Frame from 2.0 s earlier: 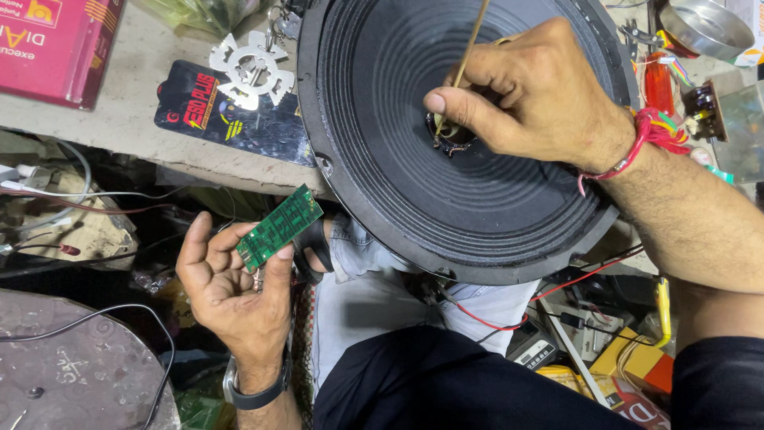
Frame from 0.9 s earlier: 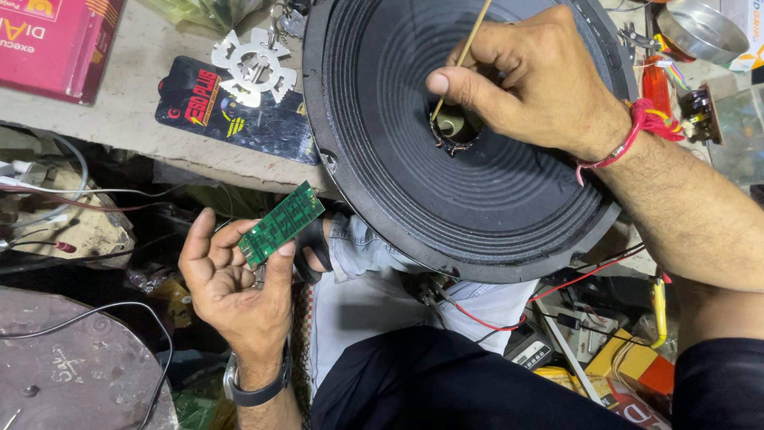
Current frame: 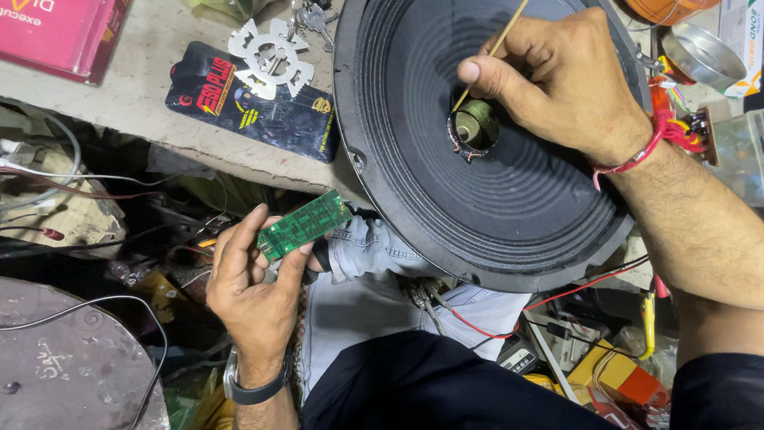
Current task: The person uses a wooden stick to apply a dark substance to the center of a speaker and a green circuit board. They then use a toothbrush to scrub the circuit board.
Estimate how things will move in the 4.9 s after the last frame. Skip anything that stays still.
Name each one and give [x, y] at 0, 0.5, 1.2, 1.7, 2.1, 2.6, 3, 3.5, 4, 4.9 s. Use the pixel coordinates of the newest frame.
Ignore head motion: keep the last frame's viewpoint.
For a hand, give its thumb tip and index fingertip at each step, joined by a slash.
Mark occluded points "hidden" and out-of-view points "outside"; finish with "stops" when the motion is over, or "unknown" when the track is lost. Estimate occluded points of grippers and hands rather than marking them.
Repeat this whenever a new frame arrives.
large black speaker: [477, 124] [477, 124] [477, 124] [477, 124] [477, 124] [521, 108] [534, 75] [508, 24] [477, 4] [477, 4]
thin wooden stick: [495, 45] [499, 43] [521, 45] [546, 122] [614, 103] [644, 213] [647, 188] [653, 200] [670, 138] [504, 57]
green circuit board: [303, 226] [303, 227] [272, 232] [273, 236] [288, 247] [469, 154] [483, 85] outside [399, 184] [408, 155]
left hand: [303, 244]/[264, 208] [306, 245]/[267, 210] [286, 252]/[245, 226] [289, 257]/[250, 228] [305, 270]/[265, 240] [462, 198]/[441, 164] [473, 125]/[455, 76] [413, 16]/outside [400, 200]/[376, 177] [419, 174]/[391, 139]
right hand: [470, 67]/[487, 72] [475, 56]/[494, 67] [496, 70]/[492, 71] [512, 131]/[502, 113] [553, 131]/[547, 109] [642, 196]/[656, 167] [633, 168]/[662, 149] [654, 175]/[643, 141] [640, 113]/[635, 87] [484, 54]/[472, 36]

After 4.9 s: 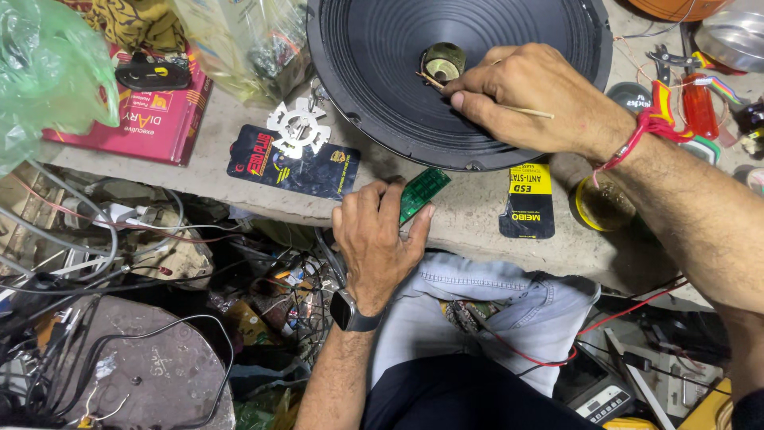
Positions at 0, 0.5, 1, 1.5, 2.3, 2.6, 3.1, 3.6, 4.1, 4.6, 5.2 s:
thin wooden stick: [483, 100] [494, 94] [487, 93] [484, 100] [483, 101] [622, 90] outside outside outside outside [733, 262]
green circuit board: [418, 195] [419, 196] [418, 194] [419, 193] [418, 194] [412, 196] [402, 200] [396, 196] [388, 190] [487, 218] [515, 218]
white adhesive tube: [757, 216] [757, 216] [757, 216] [757, 216] [757, 216] [757, 216] [757, 216] [757, 216] [757, 216] [762, 228] [698, 254]
left hand: [431, 210]/[400, 184] [428, 210]/[399, 183] [429, 208]/[399, 180] [429, 208]/[400, 181] [428, 208]/[399, 183] [424, 208]/[395, 181] [407, 224]/[377, 189] [379, 228]/[346, 191] [368, 211]/[341, 176] [456, 234]/[453, 188] [527, 267]/[532, 236]
right hand: [460, 103]/[454, 89] [466, 91]/[464, 83] [465, 90]/[464, 87] [461, 99]/[454, 86] [454, 98]/[449, 89] [525, 68]/[505, 63] outside outside [757, 236]/outside [719, 211]/[739, 199] [680, 254]/[714, 247]

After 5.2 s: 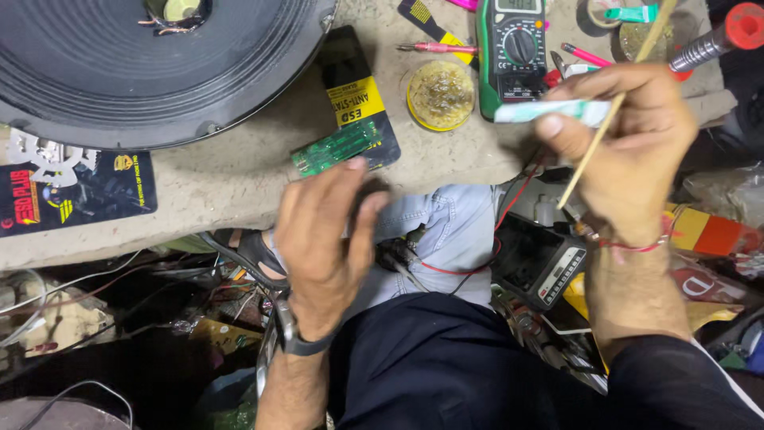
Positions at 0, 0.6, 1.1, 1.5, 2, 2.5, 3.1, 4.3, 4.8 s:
thin wooden stick: [615, 105] [482, 177] [481, 160] [502, 104] [461, 82] [449, 83] [443, 82] [537, 88] [498, 152]
green circuit board: [338, 147] [338, 147] [338, 147] [338, 147] [364, 141] [358, 142] [358, 142] [363, 146] [363, 146]
white adhesive tube: [554, 112] [435, 202] [421, 185] [452, 115] [416, 101] [399, 113] [395, 115] [453, 123] [436, 178]
small white cap: [503, 113] [400, 204] [392, 189] [312, 156] [348, 157] [347, 157] [349, 155] [345, 158] [396, 191]
left hand: [382, 191]/[358, 156] [403, 196]/[394, 195] [392, 197]/[384, 183] [314, 159]/[317, 156] [356, 165]/[340, 147] [351, 164]/[340, 145] [352, 162]/[342, 144] [353, 168]/[339, 149] [406, 199]/[396, 179]
right hand: [560, 116]/[594, 94] [446, 201]/[451, 185] [443, 180]/[446, 162] [468, 114]/[473, 100] [418, 97]/[427, 89] [405, 107]/[415, 101] [399, 111]/[413, 105] [462, 117]/[476, 103] [453, 171]/[466, 154]

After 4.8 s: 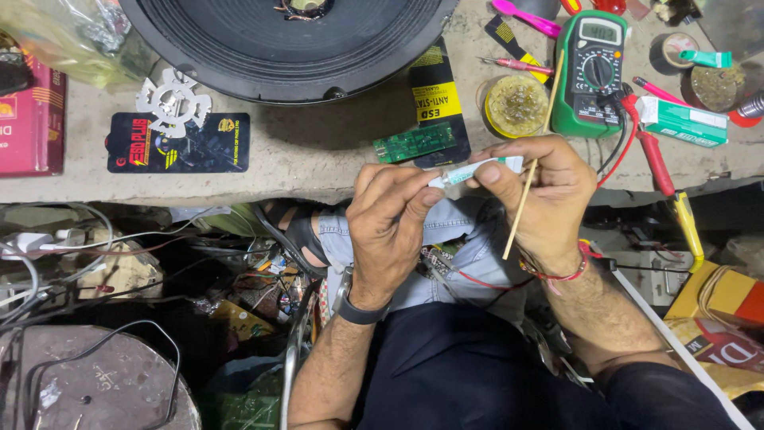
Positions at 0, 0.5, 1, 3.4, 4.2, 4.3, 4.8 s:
thin wooden stick: [534, 155] [526, 164] [534, 177] hidden [542, 178] [541, 172] [533, 149]
white adhesive tube: [480, 170] [479, 177] [478, 186] hidden [649, 38] stops
green adhesive tube: [708, 59] [708, 59] [708, 59] [529, 137] [513, 209] [517, 202] [511, 169]
small green cap: [688, 55] [688, 55] [688, 55] [507, 148] [473, 219] [472, 213] [468, 181]
left hand: [444, 191]/[437, 172] [453, 191]/[450, 171] [452, 191]/[443, 178] [471, 195]/[469, 169] [480, 212]/[460, 208] [470, 205]/[462, 217] [446, 170]/[441, 181]
right hand: [489, 170]/[502, 156] [487, 174]/[499, 166] [485, 182]/[501, 172] [525, 139]/[525, 133] [502, 211]/[503, 198] [501, 207]/[503, 193] [493, 173]/[500, 163]

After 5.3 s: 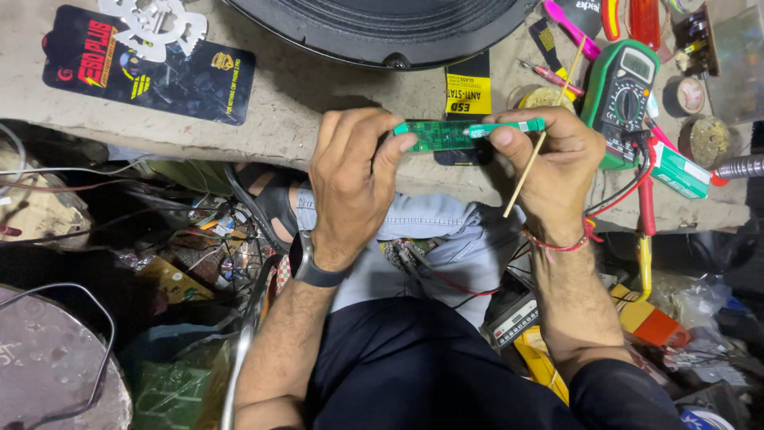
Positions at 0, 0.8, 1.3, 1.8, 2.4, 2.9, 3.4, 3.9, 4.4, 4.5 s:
thin wooden stick: [546, 125] [534, 111] [539, 110] [541, 112] [536, 113] [595, 157] [563, 173] [569, 204] [587, 211] [582, 215]
green adhesive tube: [506, 128] [502, 125] [504, 126] [504, 127] [497, 133] [549, 141] [491, 177] [494, 198] [504, 204] [508, 208]
small green cap: [401, 129] [421, 140] [420, 140] [419, 137] [416, 135] [443, 159] [447, 176] [454, 193] [464, 198] [477, 204]
left hand: [414, 137]/[398, 125] [425, 146]/[411, 130] [423, 146]/[409, 130] [422, 144]/[407, 128] [420, 146]/[408, 126] [453, 177]/[444, 155] [466, 195]/[459, 173] [484, 210]/[486, 196] [498, 216]/[500, 198] [501, 215]/[511, 203]
right hand: [498, 129]/[509, 121] [483, 125]/[496, 120] [483, 125]/[498, 123] [485, 127]/[497, 118] [484, 134]/[498, 127] [557, 153]/[562, 138] [499, 191]/[516, 180] [507, 209]/[525, 200] [525, 215]/[540, 206] [526, 217]/[541, 207]

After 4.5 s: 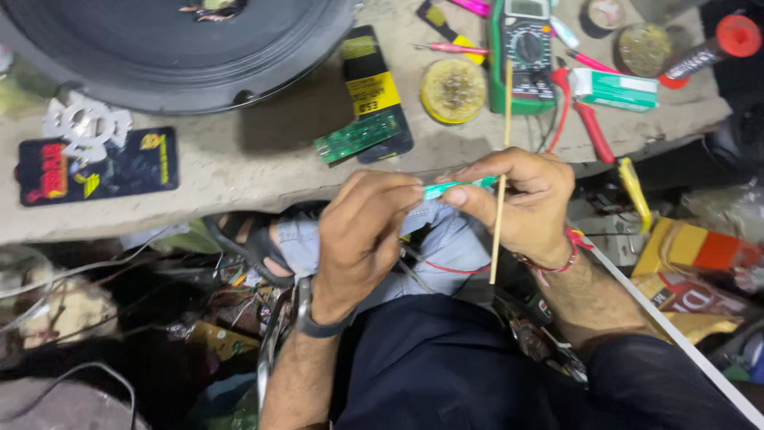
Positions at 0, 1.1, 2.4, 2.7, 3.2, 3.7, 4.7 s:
thin wooden stick: [503, 173] hidden [455, 173] [452, 177] [457, 175] [445, 194] [440, 206]
green circuit board: [358, 137] [352, 142] [349, 161] stops
green adhesive tube: [463, 186] [591, 71] stops
small green cap: [430, 192] [572, 59] stops
left hand: [416, 199]/[415, 186] [344, 172]/[303, 117] [352, 189]/[326, 149] [352, 190]/[332, 159] stops
right hand: [453, 193]/[465, 179] [695, 69]/[675, 56] [410, 167]/[411, 163] [409, 170]/[408, 166] [412, 172]/[410, 168] [409, 183]/[407, 178] [404, 186]/[403, 181]

